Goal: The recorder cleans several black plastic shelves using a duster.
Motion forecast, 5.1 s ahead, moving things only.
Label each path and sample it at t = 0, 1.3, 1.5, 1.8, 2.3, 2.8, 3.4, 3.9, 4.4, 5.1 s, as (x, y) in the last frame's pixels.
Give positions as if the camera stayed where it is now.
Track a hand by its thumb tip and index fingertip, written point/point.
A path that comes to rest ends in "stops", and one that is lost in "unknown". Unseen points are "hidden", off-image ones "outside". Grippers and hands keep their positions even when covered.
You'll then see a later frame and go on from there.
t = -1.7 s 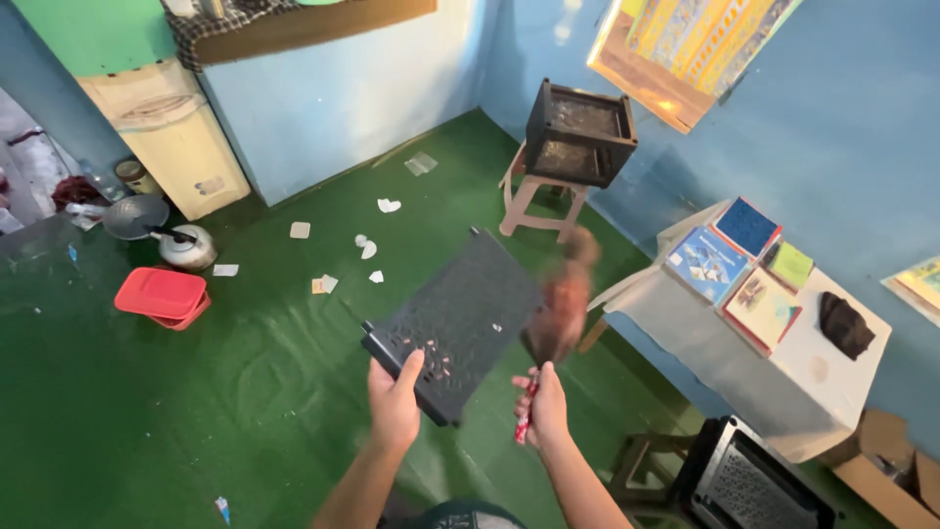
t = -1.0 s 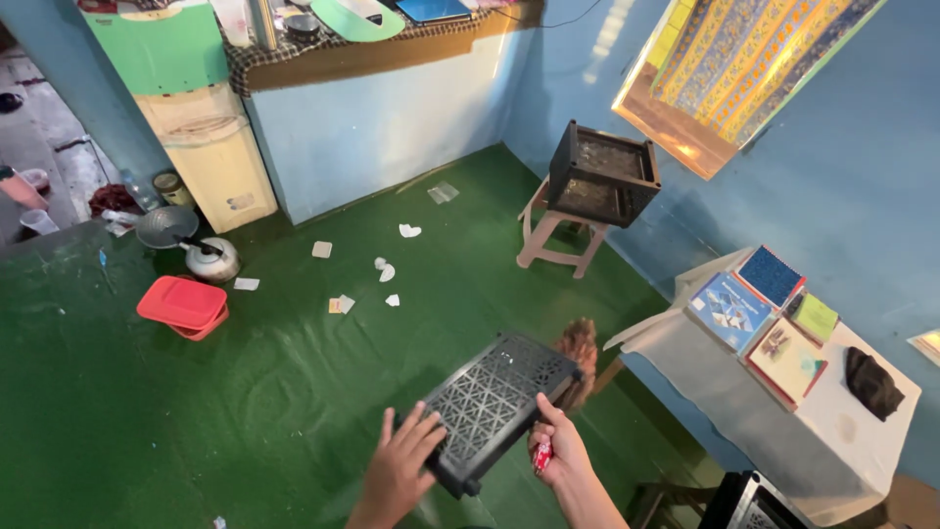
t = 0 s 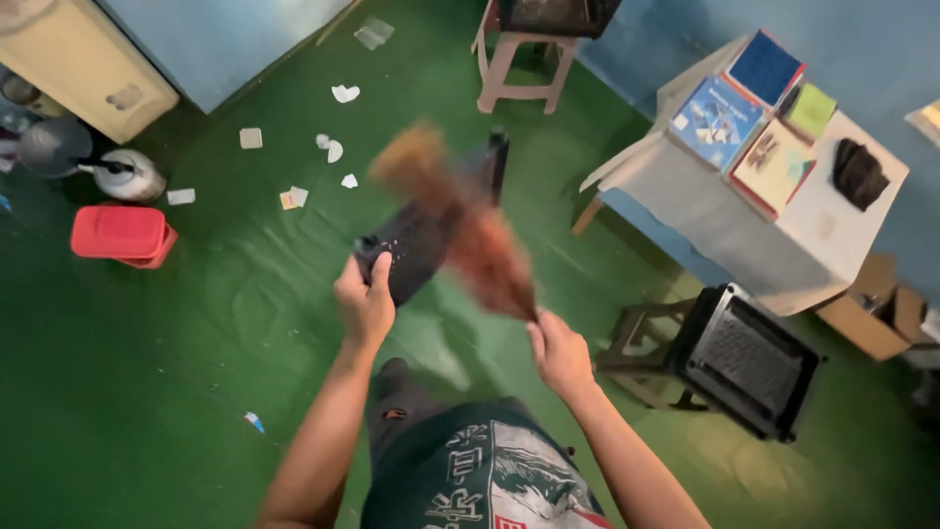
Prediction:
black perforated plastic shelf: (423, 232) (436, 175) (442, 177) (467, 192) (475, 199) (469, 210) (443, 253) (502, 283) (534, 288) (539, 218)
brown feather duster: (473, 242) (495, 292) (522, 270) (475, 274) (475, 274) (468, 240) (491, 224) (599, 197) (624, 199) (548, 238)
left hand: (386, 259)/(383, 254) (373, 219)/(368, 205) (378, 218)/(374, 205) (385, 216)/(389, 208) (412, 218)/(412, 209) (404, 227)/(405, 218) (384, 256)/(390, 247) (409, 281)/(419, 267) (461, 330)/(483, 315) (466, 215)/(481, 208)
right hand: (537, 319)/(544, 306) (557, 360)/(564, 363) (564, 347)/(570, 348) (543, 334)/(547, 325) (541, 331)/(552, 337) (523, 318)/(530, 317) (542, 294)/(548, 287) (568, 282)/(569, 303) (590, 279)/(596, 298) (581, 333)/(584, 344)

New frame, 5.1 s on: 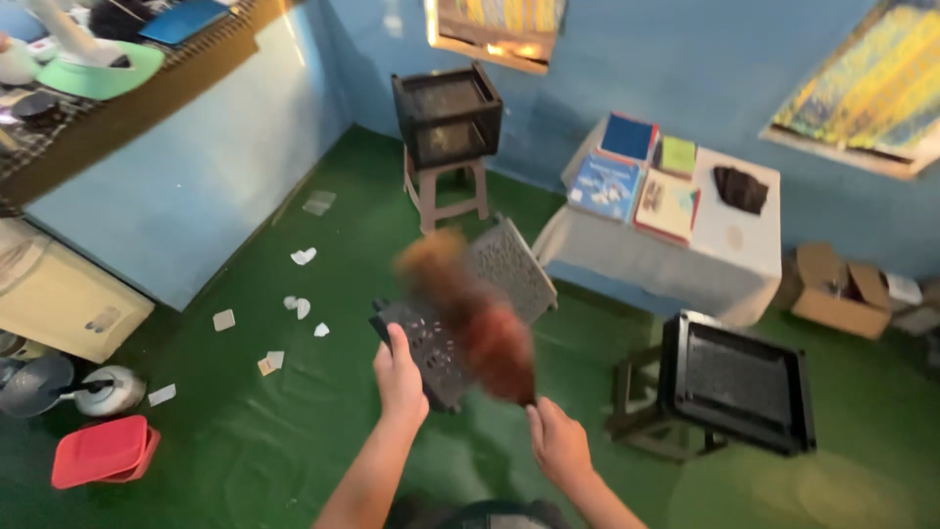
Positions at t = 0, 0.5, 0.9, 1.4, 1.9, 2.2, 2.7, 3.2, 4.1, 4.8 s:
black perforated plastic shelf: (458, 312) (490, 311) (566, 299) (617, 349) (576, 330) (538, 311) (471, 328) (317, 378) (208, 453) (312, 393)
brown feather duster: (482, 326) (563, 313) (552, 378) (651, 392) (585, 388) (554, 363) (549, 314) (397, 360) (281, 362) (365, 389)
left hand: (391, 328)/(408, 319) (439, 315)/(443, 306) (506, 349)/(499, 331) (576, 383)/(578, 358) (521, 317)/(526, 311) (486, 317)/(487, 314) (450, 360)/(442, 356) (273, 429)/(281, 415) (198, 480)/(199, 481) (307, 414)/(296, 414)
right hand: (539, 405)/(548, 414) (571, 405)/(576, 417) (625, 446)/(636, 457) (671, 487)/(676, 508) (603, 483)/(607, 501) (587, 451)/(593, 466) (575, 392)/(583, 405) (466, 405)/(481, 409) (353, 384)/(371, 383) (431, 424)/(448, 427)

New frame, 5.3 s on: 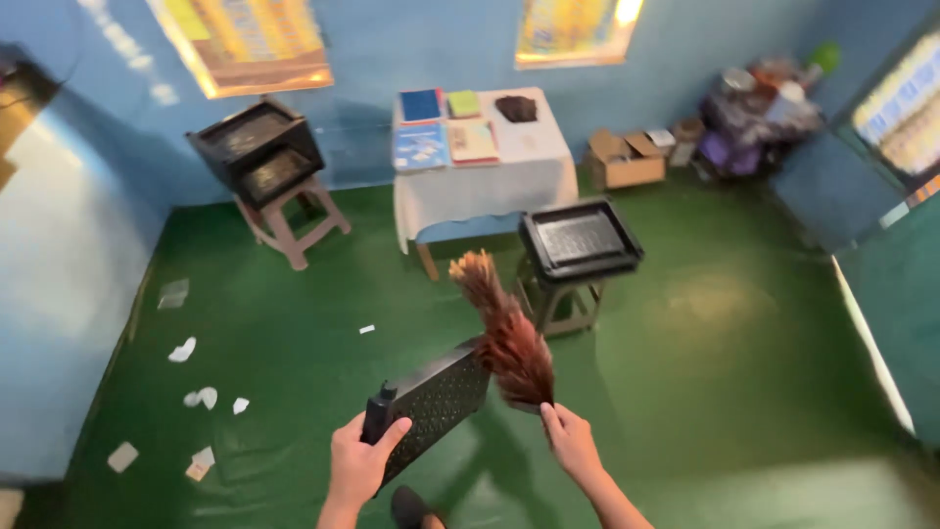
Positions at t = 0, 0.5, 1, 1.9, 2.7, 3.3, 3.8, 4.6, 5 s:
black perforated plastic shelf: (433, 407) (544, 416) (649, 472) (544, 299) (493, 243) (472, 236) (470, 261) (371, 260) (343, 226)
brown feather duster: (510, 338) (627, 408) (768, 468) (549, 351) (526, 300) (553, 230) (491, 247) (412, 245) (348, 249)
left hand: (403, 423)/(392, 422) (498, 424)/(494, 412) outside/(579, 489) (515, 306)/(516, 291) (459, 256)/(470, 245) (459, 260)/(449, 242) (460, 253)/(450, 255) (379, 266)/(368, 274) (320, 271)/(314, 266)
right hand: (545, 408)/(552, 424) (636, 495)/(626, 520) (672, 507)/(687, 517) (588, 432)/(590, 426) (552, 360)/(556, 367) (598, 271)/(607, 280) (551, 278)/(561, 283) (463, 255)/(474, 254) (413, 245)/(424, 245)

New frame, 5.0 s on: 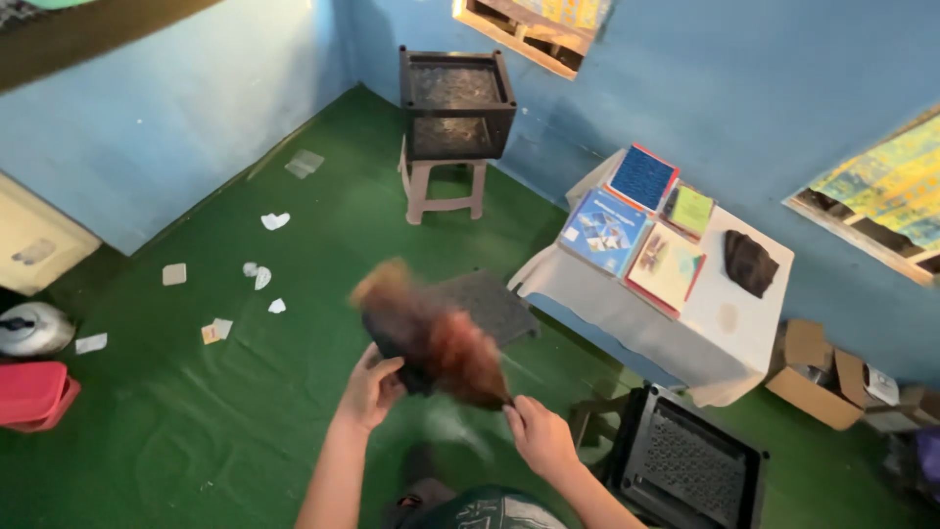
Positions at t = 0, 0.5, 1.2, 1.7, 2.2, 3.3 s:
black perforated plastic shelf: (458, 316) (407, 363) (509, 483) (601, 521) outside (535, 437)
brown feather duster: (444, 345) (448, 354) (539, 435) (629, 466) (725, 488) (544, 452)
left hand: (396, 354)/(397, 336) (416, 380)/(413, 360) (515, 518)/(516, 494) outside outside (499, 444)/(489, 425)
right hand: (511, 404)/(523, 411) (502, 410)/(514, 423) (574, 527)/outside outside outside outside/(604, 528)

